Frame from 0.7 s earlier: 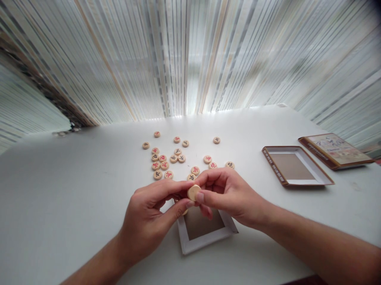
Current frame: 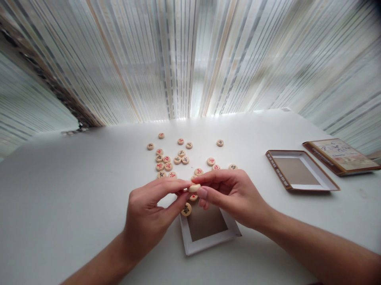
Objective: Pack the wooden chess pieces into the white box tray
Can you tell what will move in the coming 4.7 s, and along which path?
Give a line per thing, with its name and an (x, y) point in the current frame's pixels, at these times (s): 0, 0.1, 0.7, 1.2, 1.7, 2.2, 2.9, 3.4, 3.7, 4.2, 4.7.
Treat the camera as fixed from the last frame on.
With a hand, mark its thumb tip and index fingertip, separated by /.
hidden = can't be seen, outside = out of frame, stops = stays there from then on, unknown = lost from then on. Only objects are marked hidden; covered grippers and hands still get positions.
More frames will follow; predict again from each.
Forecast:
wooden chess piece with red horse character: (195, 188) (196, 189) (196, 191) (204, 207) (200, 213) (199, 208) stops
left hand: (188, 194)/(194, 187) (188, 194)/(196, 189) (194, 192)/(196, 187) (181, 180)/(186, 179) (181, 179)/(186, 182) (184, 182)/(189, 184) (182, 181)/(187, 182) (175, 175)/(180, 176) (170, 171)/(175, 173) (144, 156)/(148, 158) (147, 158)/(152, 160)
right hand: (192, 201)/(189, 186) (192, 204)/(189, 186) (194, 199)/(195, 194) (209, 212)/(206, 211) (202, 213)/(207, 222) (201, 209)/(199, 215) (199, 205)/(202, 208) (201, 190)/(204, 196) (202, 187)/(204, 193) (197, 158)/(196, 163) (161, 139)/(163, 133)

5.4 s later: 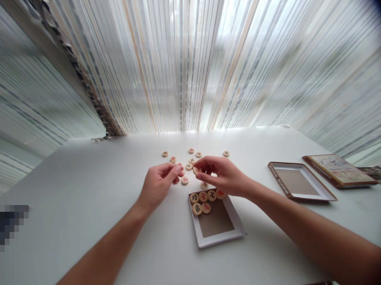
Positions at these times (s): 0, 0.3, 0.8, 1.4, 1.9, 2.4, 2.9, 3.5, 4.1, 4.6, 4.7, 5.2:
wooden chess piece with red horse character: (196, 170) (209, 186) (210, 189) (209, 187) (209, 186) (209, 183) (211, 186) (213, 188) stops
left hand: (182, 166)/(184, 172) (205, 186)/(206, 184) (207, 189)/(208, 186) (206, 194)/(209, 188) (210, 192)/(209, 186) (212, 191)/(209, 179) (210, 194)/(211, 182) (210, 197)/(216, 184) (210, 199)/(217, 185) stops
right hand: (193, 173)/(193, 169) (207, 201)/(205, 182) (209, 207)/(208, 189) (206, 196)/(207, 192) (208, 189)/(203, 182) (210, 185)/(203, 178) (209, 201)/(202, 184) (211, 189)/(210, 193) (211, 198)/(211, 194) (212, 202)/(212, 194) (212, 205)/(212, 195) (213, 201)/(211, 193)

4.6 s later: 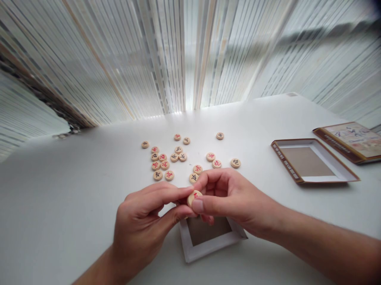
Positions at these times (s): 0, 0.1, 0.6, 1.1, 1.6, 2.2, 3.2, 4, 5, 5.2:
wooden chess piece with red horse character: (195, 199) (195, 201) (194, 200) (193, 197) (191, 194) (192, 194) (190, 188) (186, 185) (191, 192) (190, 192)
left hand: (198, 210)/(202, 193) (198, 211)/(203, 194) (195, 208)/(202, 193) (190, 205)/(196, 188) (189, 203)/(195, 186) (189, 202)/(195, 190) (185, 196)/(186, 185) (187, 189)/(192, 176) (192, 201)/(195, 184) (192, 198)/(194, 182)
right hand: (187, 225)/(195, 202) (187, 230)/(195, 203) (190, 222)/(192, 202) (189, 209)/(184, 200) (191, 230)/(189, 189) (187, 211)/(183, 193) (188, 208)/(184, 184) (190, 193)/(179, 180) (188, 196)/(192, 202) (188, 205)/(188, 199)

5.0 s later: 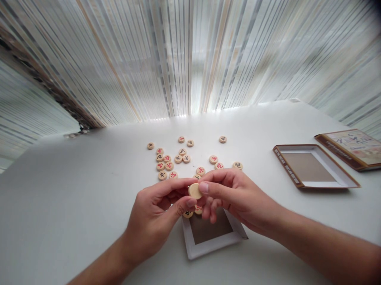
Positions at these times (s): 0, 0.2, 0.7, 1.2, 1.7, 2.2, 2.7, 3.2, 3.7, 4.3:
wooden chess piece with red horse character: (196, 191) (195, 190) (199, 196) (200, 197) (196, 193) (199, 198) (194, 191) (196, 193) (199, 208) (199, 208)
left hand: (196, 199)/(200, 183) (196, 197)/(198, 181) (199, 203)/(205, 188) (198, 205)/(207, 191) (197, 201)/(201, 187) (197, 206)/(207, 194) (198, 197)/(195, 184) (195, 194)/(194, 189) (184, 183)/(186, 187) (185, 183)/(187, 187)
right hand: (194, 193)/(196, 200) (193, 201)/(192, 197) (192, 212)/(200, 200) (190, 208)/(204, 203) (194, 214)/(197, 200) (190, 202)/(199, 202) (196, 199)/(188, 195) (197, 200)/(194, 195) (208, 211)/(202, 216) (203, 210)/(204, 218)

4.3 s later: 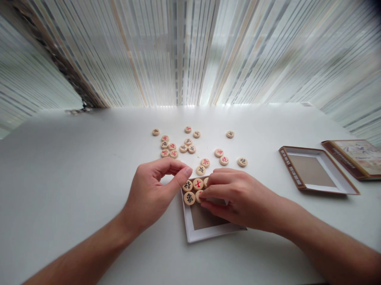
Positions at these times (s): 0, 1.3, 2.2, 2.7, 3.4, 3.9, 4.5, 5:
left hand: (191, 170)/(193, 174) (172, 154)/(172, 178) (168, 150)/(170, 165) (167, 150)/(169, 161) (158, 143)/(159, 146) (162, 147)/(163, 151) (160, 146)/(161, 151) (154, 142)/(155, 145)
right hand: (205, 199)/(205, 206) (222, 149)/(222, 152) (224, 143)/(223, 155) (224, 144)/(222, 155) (244, 130)/(226, 143) (240, 129)/(222, 143) (225, 110)/(215, 121) (231, 108)/(227, 115)

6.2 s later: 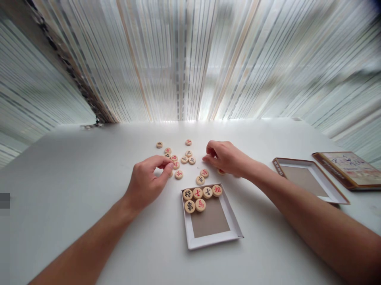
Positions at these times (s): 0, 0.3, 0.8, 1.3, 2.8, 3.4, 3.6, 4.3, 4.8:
wooden chess piece with black horse character: (208, 157) (205, 163) (202, 185) (204, 189) (211, 191) (209, 189) (210, 192) (209, 191) hidden
left hand: (172, 164)/(174, 168) (183, 173)/(186, 176) (206, 191)/(205, 185) (205, 194)/(211, 189) (205, 202)/(219, 188) (204, 198)/(209, 183) (202, 200)/(211, 185) (204, 201)/(211, 184) (205, 203)/(219, 190)
right hand: (203, 158)/(207, 157) (203, 158)/(203, 156) (202, 190)/(202, 181) (202, 196)/(204, 188) (205, 200)/(205, 193) (205, 204)/(200, 187) (203, 207)/(204, 196) (207, 199)/(205, 197) (204, 201)/(211, 201)

